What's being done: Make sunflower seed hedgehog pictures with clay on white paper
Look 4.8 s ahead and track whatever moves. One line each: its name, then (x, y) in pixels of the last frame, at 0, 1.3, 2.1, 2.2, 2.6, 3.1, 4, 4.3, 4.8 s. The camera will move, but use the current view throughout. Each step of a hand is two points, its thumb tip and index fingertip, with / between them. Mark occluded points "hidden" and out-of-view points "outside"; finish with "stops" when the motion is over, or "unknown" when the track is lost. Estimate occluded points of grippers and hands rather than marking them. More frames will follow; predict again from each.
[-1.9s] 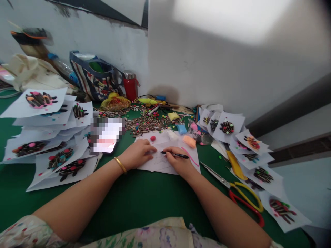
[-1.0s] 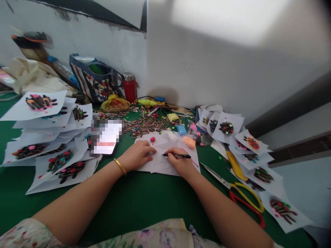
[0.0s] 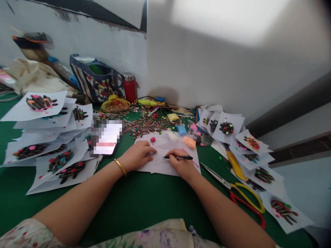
left hand: (152, 158)/(157, 153) (152, 158)/(157, 153) (152, 159)/(157, 153) (151, 158)/(157, 153) (152, 153)/(157, 151) (156, 168)/(157, 148) (154, 154)/(156, 147) (152, 153)/(156, 148) (152, 152)/(156, 148)
right hand: (171, 156)/(166, 157) (172, 159)/(168, 160) (175, 152)/(170, 150) (173, 153)/(169, 150) (174, 151)/(171, 148) (174, 151)/(171, 149) (173, 152)/(169, 151) stops

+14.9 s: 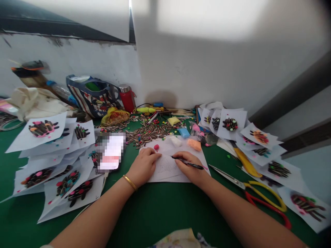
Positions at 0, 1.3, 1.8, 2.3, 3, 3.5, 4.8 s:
right hand: (177, 161)/(173, 158) (176, 161)/(170, 160) (177, 161)/(171, 160) (178, 162)/(172, 161) (179, 163)/(173, 163) (180, 164)/(174, 164) (182, 163)/(176, 164)

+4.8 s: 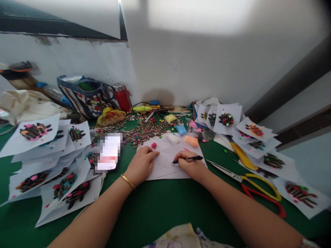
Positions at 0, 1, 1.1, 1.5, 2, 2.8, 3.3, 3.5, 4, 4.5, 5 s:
black pen: (188, 160) (182, 158) (181, 158) (183, 159) (184, 158) (185, 160) (186, 160) stops
right hand: (179, 160)/(173, 161) (174, 157)/(168, 156) (174, 157)/(168, 156) (175, 157)/(169, 157) (176, 158)/(170, 158) (177, 160)/(171, 160) (179, 160)/(172, 160) (178, 161)/(172, 161) stops

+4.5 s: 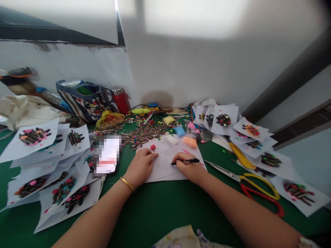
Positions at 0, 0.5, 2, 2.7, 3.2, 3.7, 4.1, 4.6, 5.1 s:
right hand: (178, 163)/(172, 164) (179, 163)/(173, 164) (173, 159)/(167, 157) (174, 159)/(169, 157) stops

